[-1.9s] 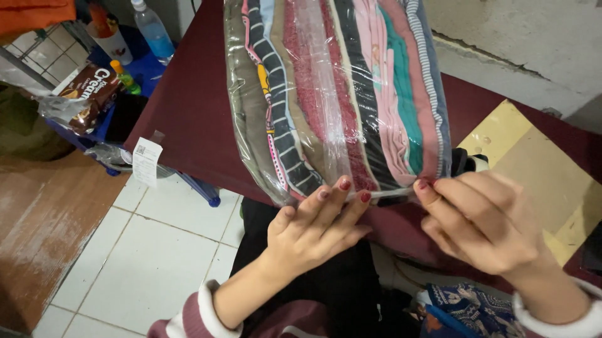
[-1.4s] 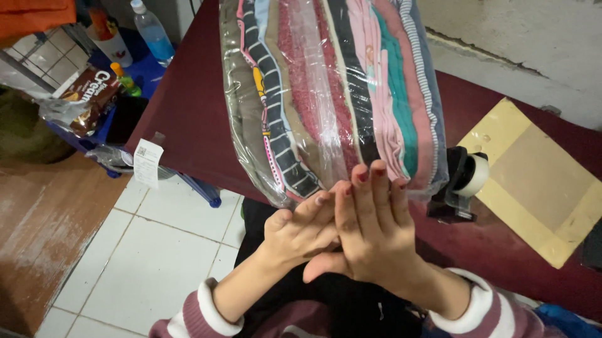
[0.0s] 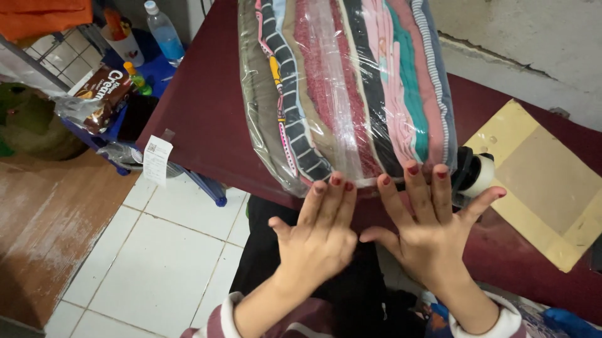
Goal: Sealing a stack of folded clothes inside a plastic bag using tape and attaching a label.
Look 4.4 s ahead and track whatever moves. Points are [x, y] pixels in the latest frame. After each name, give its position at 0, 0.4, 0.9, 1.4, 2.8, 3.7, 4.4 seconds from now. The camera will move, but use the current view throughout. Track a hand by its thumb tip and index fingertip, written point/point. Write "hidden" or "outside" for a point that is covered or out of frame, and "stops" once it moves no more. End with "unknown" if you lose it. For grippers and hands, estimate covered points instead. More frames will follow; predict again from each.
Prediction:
strip of clear tape: [369, 183] [390, 183] [390, 183] [390, 183] [390, 183] [390, 183] hidden
left hand: [351, 222]/[347, 182] [346, 214]/[349, 185] [346, 208]/[350, 181] [346, 208]/[347, 181] [330, 215]/[329, 204] [335, 216]/[339, 189] [444, 234]/[451, 252]
right hand: [362, 232]/[383, 177] [476, 200]/[541, 193] [476, 211]/[478, 216] [473, 237]/[469, 238] [362, 212]/[374, 222] [490, 195]/[547, 176] [465, 233]/[470, 235]

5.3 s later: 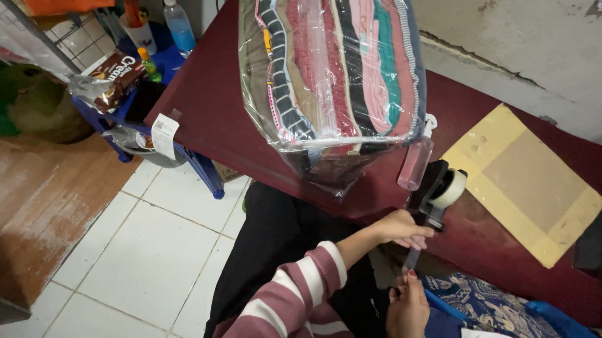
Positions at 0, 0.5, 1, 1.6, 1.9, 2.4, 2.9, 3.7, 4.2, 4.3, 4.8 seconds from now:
clear plastic bag of folded clothes: [331, 80] [331, 80] [331, 80] [330, 73] [324, 70] [319, 70] [328, 72] [322, 78] stops
strip of clear tape: [412, 255] [392, 250] [362, 164] [356, 149] [352, 147] hidden hidden hidden hidden hidden hidden
strip of clear tape: hidden hidden hidden hidden hidden hidden hidden hidden [421, 255] [417, 253] [408, 254]
left hand: [434, 232]/[425, 239] [396, 216]/[404, 222] [315, 169]/[311, 136] [312, 148]/[308, 121] [315, 145]/[262, 103] [349, 185]/[340, 145] [351, 171]/[340, 144] [402, 216]/[415, 236] [419, 212]/[426, 230] [425, 228]/[425, 235] [422, 245]/[407, 248]
right hand: [413, 276]/[409, 272] [406, 267]/[400, 268] [433, 159]/[444, 138] [416, 152]/[433, 126] [407, 148]/[438, 117] [335, 174]/[341, 115] [388, 160]/[443, 107] [442, 224]/[439, 228] [424, 266]/[421, 262] [419, 266]/[413, 267] [412, 264]/[403, 263]

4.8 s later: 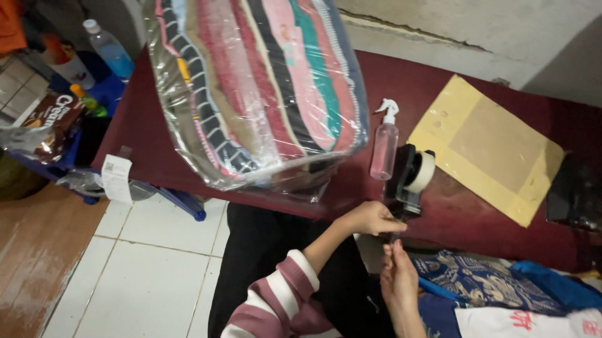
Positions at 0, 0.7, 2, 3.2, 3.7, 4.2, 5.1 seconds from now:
clear plastic bag of folded clothes: [256, 84] [256, 84] [256, 84] [256, 84] [256, 84] [256, 84] [246, 92]
strip of clear tape: [393, 237] [386, 229] [253, 189] [205, 305] [221, 261] [221, 207] [225, 206]
left hand: [404, 226]/[391, 231] [390, 217]/[391, 217] [144, 220]/[99, 226] [222, 207]/[195, 166] [202, 273]/[196, 260] [200, 220]/[164, 198] [201, 216]/[198, 191]
right hand: [399, 245]/[391, 246] [393, 234]/[387, 234] [290, 178]/[296, 169] outside [244, 263]/[253, 254] [242, 203]/[255, 199] [252, 209]/[259, 150]

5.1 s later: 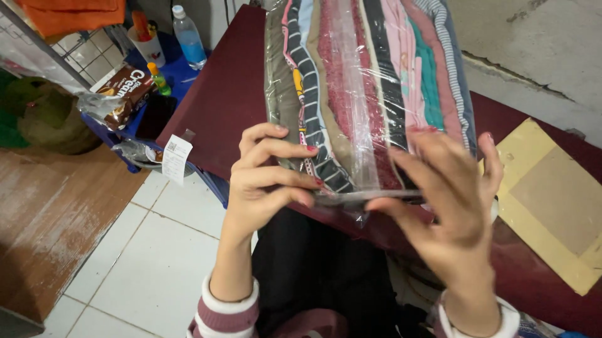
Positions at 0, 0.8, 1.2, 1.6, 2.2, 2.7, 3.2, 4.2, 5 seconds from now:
clear plastic bag of folded clothes: [369, 99] [364, 115] [348, 194] [388, 201] [448, 102] [438, 107] [428, 109] [455, 90] [458, 93]
left hand: [313, 203]/[312, 180] [286, 96]/[299, 88] [300, 133]/[309, 123] [325, 163]/[316, 109] [391, 201]/[428, 103] [439, 207]/[472, 204] [415, 184]/[453, 145] [461, 165]/[490, 137] [466, 188]/[501, 150]
right hand: [367, 208]/[395, 155] [451, 113]/[416, 96] [459, 158]/[432, 147] [493, 161]/[452, 148] [569, 168]/[554, 112] [464, 6]/outside outside [500, 179]/[507, 158] [492, 189]/[510, 180]

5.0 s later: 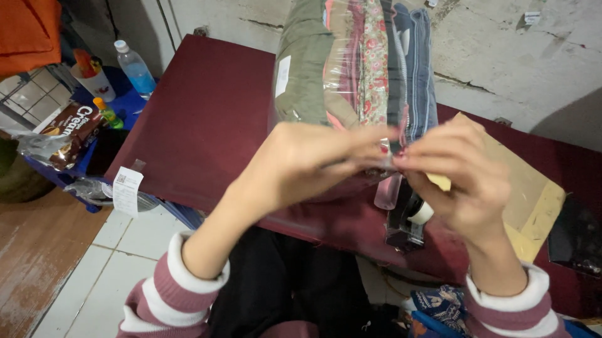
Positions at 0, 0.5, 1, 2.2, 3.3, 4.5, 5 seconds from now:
left hand: [368, 169]/[388, 132] [331, 185]/[350, 179] [342, 179]/[363, 156] [347, 183]/[359, 170] [333, 174]/[362, 158] [348, 159]/[362, 144] [335, 171]/[359, 155]
right hand: [400, 170]/[407, 159] [385, 181]/[385, 188] [391, 183]/[397, 157] [391, 189]/[410, 178] [404, 174]/[412, 176] [390, 169]/[398, 159] [398, 162]/[408, 166]

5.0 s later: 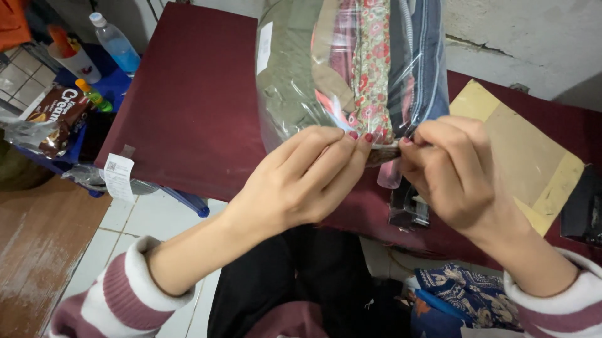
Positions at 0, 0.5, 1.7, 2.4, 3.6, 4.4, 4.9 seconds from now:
clear plastic bag of folded clothes: [352, 73] [357, 82] [352, 89] [354, 95] [368, 91] [367, 92] [345, 103]
left hand: [334, 157]/[360, 139] [348, 198]/[363, 158] [395, 195]/[374, 146] [382, 189]/[378, 148] [375, 181]/[360, 147] [378, 185]/[385, 159] [393, 246]/[402, 247]
right hand: [404, 144]/[416, 149] [416, 155]/[424, 165] [443, 227]/[445, 218] [435, 244]/[431, 246] [405, 169]/[456, 153] [417, 201]/[459, 153] [446, 232]/[445, 230]

